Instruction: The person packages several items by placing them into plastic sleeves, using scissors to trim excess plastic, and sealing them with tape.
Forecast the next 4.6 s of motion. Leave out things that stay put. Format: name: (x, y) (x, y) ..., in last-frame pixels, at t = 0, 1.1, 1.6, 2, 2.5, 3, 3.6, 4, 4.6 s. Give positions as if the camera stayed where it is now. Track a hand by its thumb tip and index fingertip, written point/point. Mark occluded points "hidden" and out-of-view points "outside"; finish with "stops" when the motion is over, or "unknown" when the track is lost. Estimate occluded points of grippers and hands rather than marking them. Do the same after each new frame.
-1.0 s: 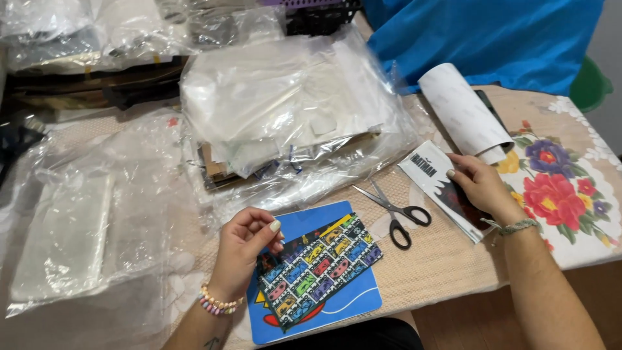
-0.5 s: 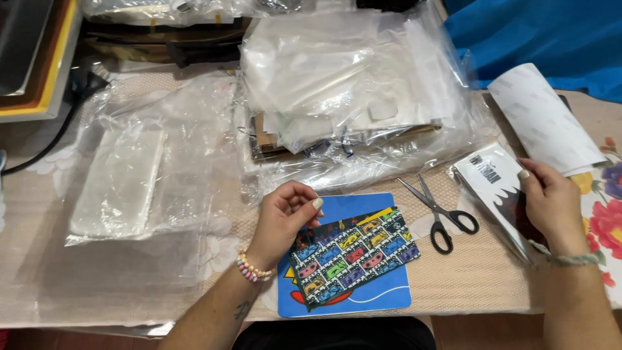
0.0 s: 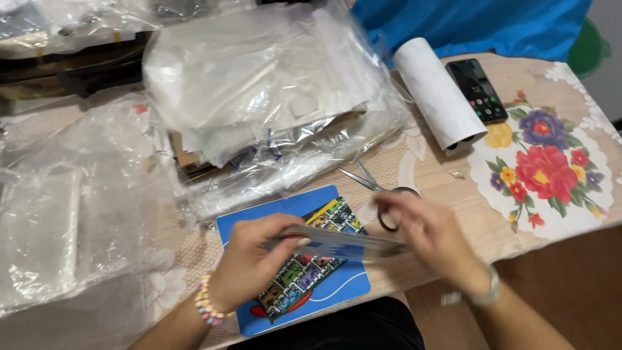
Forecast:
white Batman-print pouch: (342, 244) (344, 223) (427, 210) (432, 198) stops
black-handled scissors: (381, 192) (388, 193) (534, 190) (500, 177) (490, 181) stops
white paper roll: (438, 93) (438, 93) (438, 93) (454, 88) (428, 102) stops
left hand: (304, 238)/(312, 227) (292, 205)/(290, 194) (407, 169)/(408, 165) (409, 157)/(449, 120) (279, 253)/(283, 240) (276, 245)/(269, 234) (279, 247)/(278, 241) (278, 248)/(288, 240) (236, 219)/(237, 208)
right hand: (391, 217)/(380, 197) (399, 200)/(407, 201) (526, 194)/(545, 203) (498, 185)/(510, 190) (410, 192)/(405, 172) (290, 228)/(285, 213) (294, 240)/(290, 232) (365, 189)/(364, 184) (397, 97)/(398, 96)

